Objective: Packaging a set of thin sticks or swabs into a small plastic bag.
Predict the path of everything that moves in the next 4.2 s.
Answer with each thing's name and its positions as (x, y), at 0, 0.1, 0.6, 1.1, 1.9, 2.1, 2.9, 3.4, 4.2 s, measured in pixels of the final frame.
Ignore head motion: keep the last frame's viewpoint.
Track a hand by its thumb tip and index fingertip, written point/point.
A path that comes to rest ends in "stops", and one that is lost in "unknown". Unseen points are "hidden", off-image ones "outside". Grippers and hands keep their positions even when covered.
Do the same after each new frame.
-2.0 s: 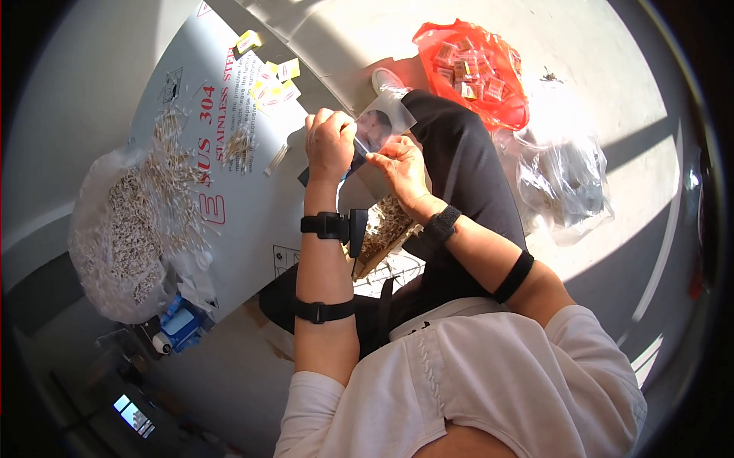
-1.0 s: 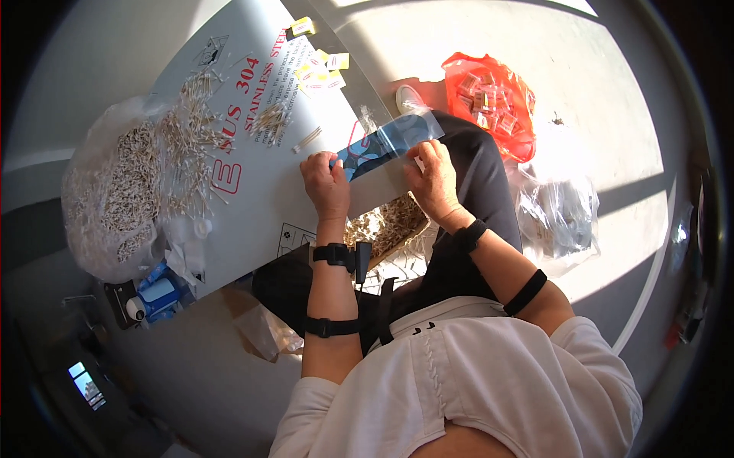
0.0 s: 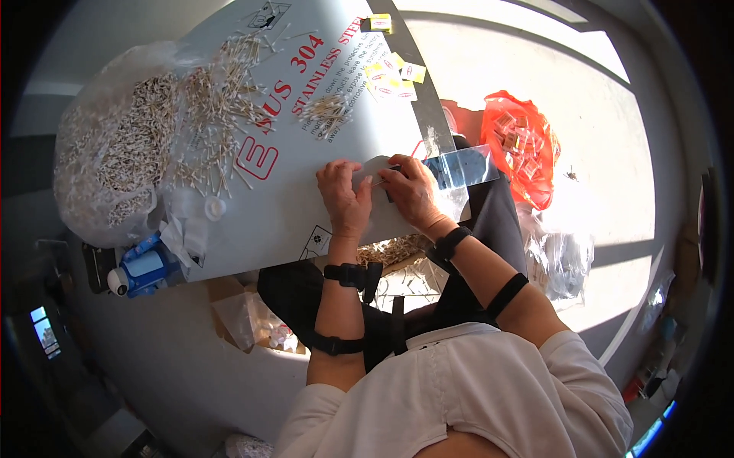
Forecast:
bunch of wooden cotton swabs: (325, 112) (325, 112) (370, 163) (370, 171) (365, 161) stops
left hand: (367, 175)/(359, 164) (351, 155)/(340, 142) (360, 170)/(354, 161) (348, 144)/(347, 140) (337, 146)/(335, 140) (313, 127)/(315, 115) (316, 149)/(320, 131) (353, 276)/(355, 270) (348, 146)/(345, 146)

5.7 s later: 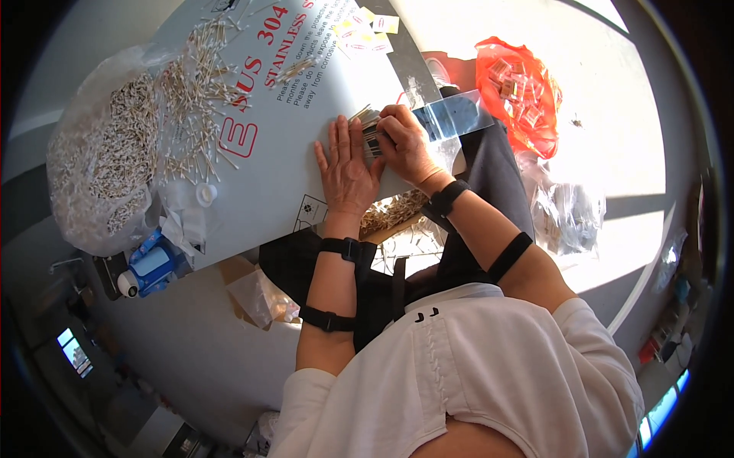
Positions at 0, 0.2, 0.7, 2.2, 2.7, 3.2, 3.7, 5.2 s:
left hand: (382, 155)/(354, 120) (382, 155)/(356, 120) (367, 144)/(334, 115) (351, 123)/(352, 118) (339, 126)/(329, 106) (380, 158)/(354, 117) (355, 125)/(330, 104) (378, 172)/(348, 142)
right hand: (382, 134)/(378, 124) (381, 134)/(378, 127) (389, 109)/(380, 90) (382, 125)/(375, 123) (379, 111)/(371, 94) (404, 107)/(398, 92) (385, 107)/(377, 91) (540, 429)/(531, 429)

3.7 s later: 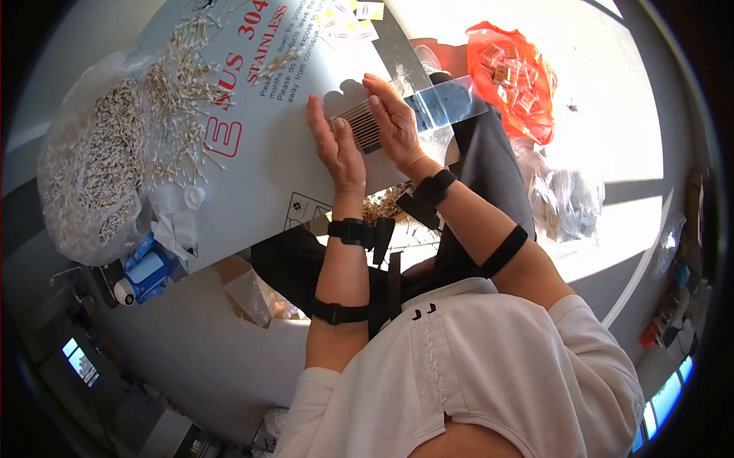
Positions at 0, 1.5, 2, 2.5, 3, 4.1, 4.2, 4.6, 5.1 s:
left hand: (341, 117)/(315, 97) (367, 165)/(335, 135) (362, 169)/(336, 141) (377, 177)/(354, 146) (378, 188)/(364, 154) (363, 175)/(334, 152) (379, 166)/(337, 135) (394, 151)/(344, 110) (394, 146)/(345, 109)
right hand: (372, 97)/(363, 80) (544, 421)/(535, 423) (404, 405)/(371, 397) (407, 133)/(407, 135) (408, 127)/(410, 131) (412, 159)/(412, 161) (412, 155)/(411, 155) (391, 122)/(388, 119) (394, 126)/(390, 122)

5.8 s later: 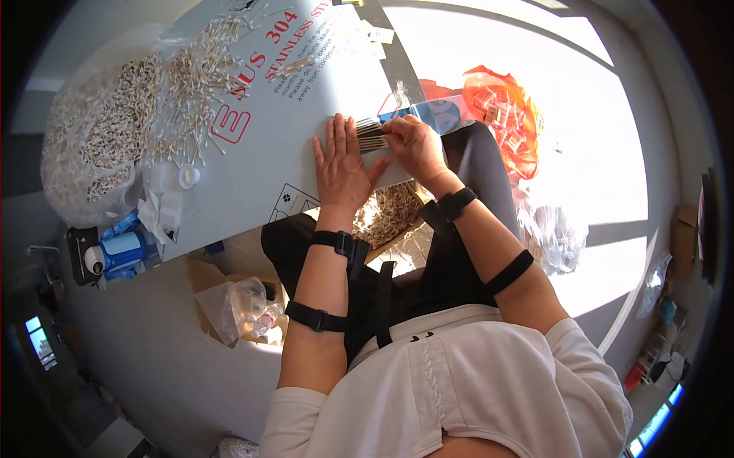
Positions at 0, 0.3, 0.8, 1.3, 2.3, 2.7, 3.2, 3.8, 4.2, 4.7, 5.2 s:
small clear plastic bag: (442, 113) (442, 113) (442, 113) (442, 113) (442, 113) (442, 113) (442, 113) (442, 113) (444, 110) (429, 112) (417, 119)
bunch of wooden cotton swabs: (369, 135) (369, 134) (370, 133) (370, 135) (370, 134) (368, 135) (368, 136) (371, 134) (385, 129) (395, 123) (403, 124)
right hand: (388, 135)/(385, 131) (384, 127)/(380, 122) (386, 125)/(381, 121) (383, 124)/(378, 122) (377, 111)/(375, 110) (371, 108)/(369, 109) (382, 153)/(366, 120) (392, 139)/(383, 117) (415, 124)/(423, 124) stops

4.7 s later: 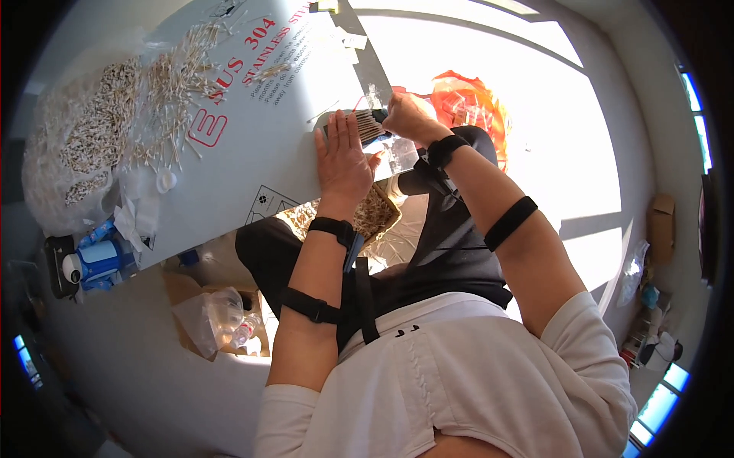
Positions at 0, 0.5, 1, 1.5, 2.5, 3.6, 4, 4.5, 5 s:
small clear plastic bag: (398, 113) (387, 120) (380, 121) (381, 120) (400, 120) stops
bunch of wooden cotton swabs: (366, 125) (373, 125) (374, 124) (375, 122) (383, 125) (383, 124) (384, 124) (385, 124) (390, 123)
left hand: (376, 153)/(348, 115) (397, 151)/(361, 117) (395, 159)/(364, 119) (404, 153)/(377, 112) (370, 107)/(343, 90) unknown
right hand: (385, 120)/(390, 120) (387, 124)/(394, 122) (386, 120)/(393, 121) (389, 114)/(395, 115) (396, 114)/(396, 115) (392, 123)/(393, 120) (398, 122)/(399, 128) (395, 123)/(395, 125) (401, 111)/(396, 115)

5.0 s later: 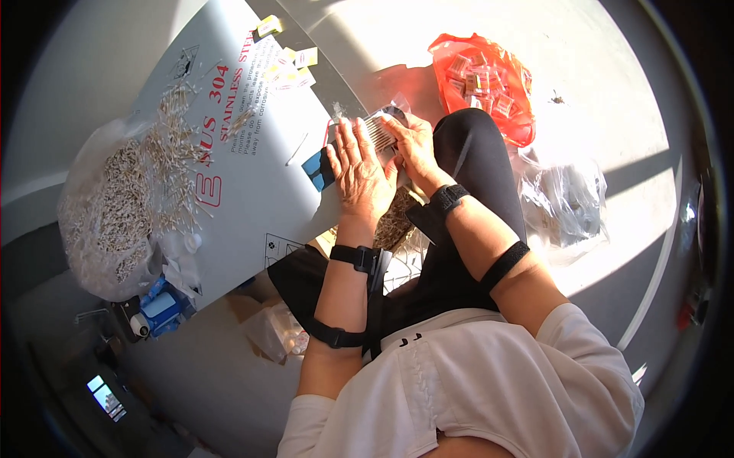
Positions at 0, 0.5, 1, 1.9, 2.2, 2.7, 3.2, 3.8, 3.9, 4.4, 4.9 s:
flat blue and black guide plate: (327, 165) (327, 165) (327, 165) (327, 165) (327, 165) (327, 165) (327, 165) (322, 158) (314, 161) (292, 182) (292, 182)
small yellow and white label: hidden hidden (274, 92) (363, 142) (363, 140) (366, 138) (368, 137) (375, 134) stops
small bunch of wooden cotton swabs: (237, 124) (237, 124) (237, 124) (237, 124) (237, 124) (237, 124) (241, 123) (281, 156) (282, 160) (286, 163) (280, 170)
single wooden cotton swab: (296, 150) (296, 150) (296, 150) (296, 150) (296, 150) (296, 150) (296, 150) (304, 186) (310, 183) (319, 179) (319, 179)
left hand: (394, 157)/(355, 120) (283, 93)/(270, 89) (270, 96)/(266, 100) (347, 138)/(343, 140) (352, 134)/(347, 135) (375, 160)/(339, 128) (247, 134)/(236, 120) (289, 158)/(283, 157) (293, 161)/(286, 160) stops
right hand: (383, 116)/(380, 121) (386, 118)/(381, 120) (381, 121)/(378, 120) (379, 120)/(378, 123) (378, 121)/(376, 124) (382, 119)/(381, 121) (373, 135)/(375, 118) (316, 179)/(312, 175) (319, 167)/(315, 162) (314, 144)/(305, 138) (351, 225)/(361, 217)

